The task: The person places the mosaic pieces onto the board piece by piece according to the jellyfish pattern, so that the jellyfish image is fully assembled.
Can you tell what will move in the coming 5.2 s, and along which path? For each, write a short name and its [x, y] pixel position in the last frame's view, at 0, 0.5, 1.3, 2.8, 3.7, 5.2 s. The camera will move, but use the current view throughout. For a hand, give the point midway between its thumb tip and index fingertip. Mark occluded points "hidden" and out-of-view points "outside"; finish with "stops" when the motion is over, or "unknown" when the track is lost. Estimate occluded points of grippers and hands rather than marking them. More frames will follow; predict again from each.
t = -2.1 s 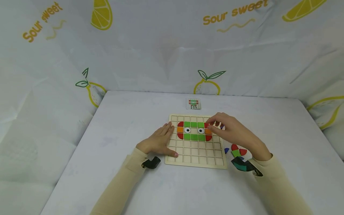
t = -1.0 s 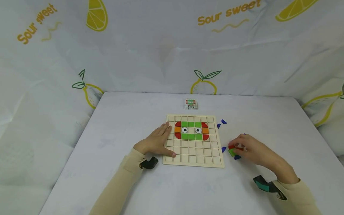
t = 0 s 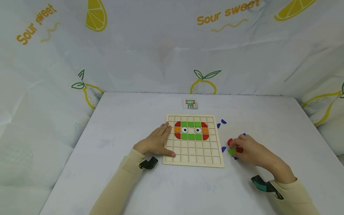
green square tile: [232, 152] [233, 153] [215, 133] [194, 137] [192, 143] [192, 144]
right hand: [237, 154] [237, 156] [222, 133] [200, 138] [196, 143] [226, 132]

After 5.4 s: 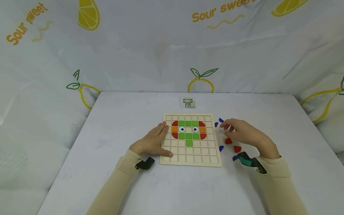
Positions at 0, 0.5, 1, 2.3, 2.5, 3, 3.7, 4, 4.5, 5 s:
red quarter-circle tile: [228, 141] [228, 140] [222, 133] [212, 123] [209, 125] [203, 132] [197, 141] stops
right hand: [227, 132] [233, 141] [227, 136] [218, 124] [214, 125] [207, 134] [202, 142] [201, 143] stops

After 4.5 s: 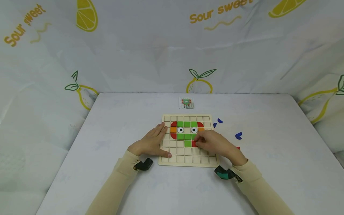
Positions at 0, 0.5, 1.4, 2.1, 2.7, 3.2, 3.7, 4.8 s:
red quarter-circle tile: [238, 148] [238, 148] [238, 148] [238, 148] [236, 150] [232, 150] [231, 149] [225, 141]
right hand: [200, 144] [198, 144] [208, 135] [239, 141] [240, 151] [235, 154] [234, 153] [227, 143]

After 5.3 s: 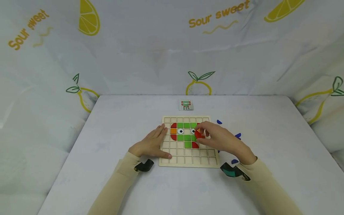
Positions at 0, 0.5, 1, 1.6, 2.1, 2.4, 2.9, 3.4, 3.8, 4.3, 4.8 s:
red quarter-circle tile: [198, 135] [183, 139] [181, 143] stops
right hand: [201, 137] [186, 142] [184, 146] [183, 147] [183, 148] [184, 147] [188, 142] [194, 134] [209, 124] [223, 120] [222, 124]

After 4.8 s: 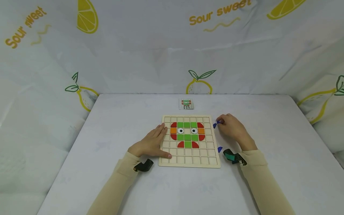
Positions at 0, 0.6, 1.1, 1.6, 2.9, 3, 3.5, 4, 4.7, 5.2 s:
blue semicircle tile: [219, 122] [219, 125] [216, 127] [204, 139] [196, 154] stops
right hand: [223, 123] [224, 127] [220, 126] [208, 138] [200, 153] [200, 154] [201, 156] [201, 154] [208, 144] [231, 128]

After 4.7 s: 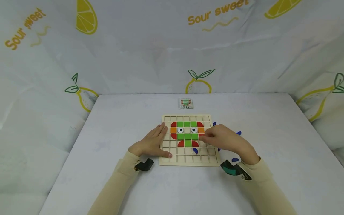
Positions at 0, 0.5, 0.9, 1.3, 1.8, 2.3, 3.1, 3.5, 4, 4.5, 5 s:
blue semicircle tile: [238, 137] [238, 137] [238, 137] [238, 137] [237, 136] [235, 135] [235, 135] [223, 135] [208, 143] [200, 153] [197, 159]
right hand: [208, 143] [231, 127] [245, 126] [247, 131] [243, 135] [239, 137] [239, 136] [228, 136] [213, 144] [206, 154] [203, 160]

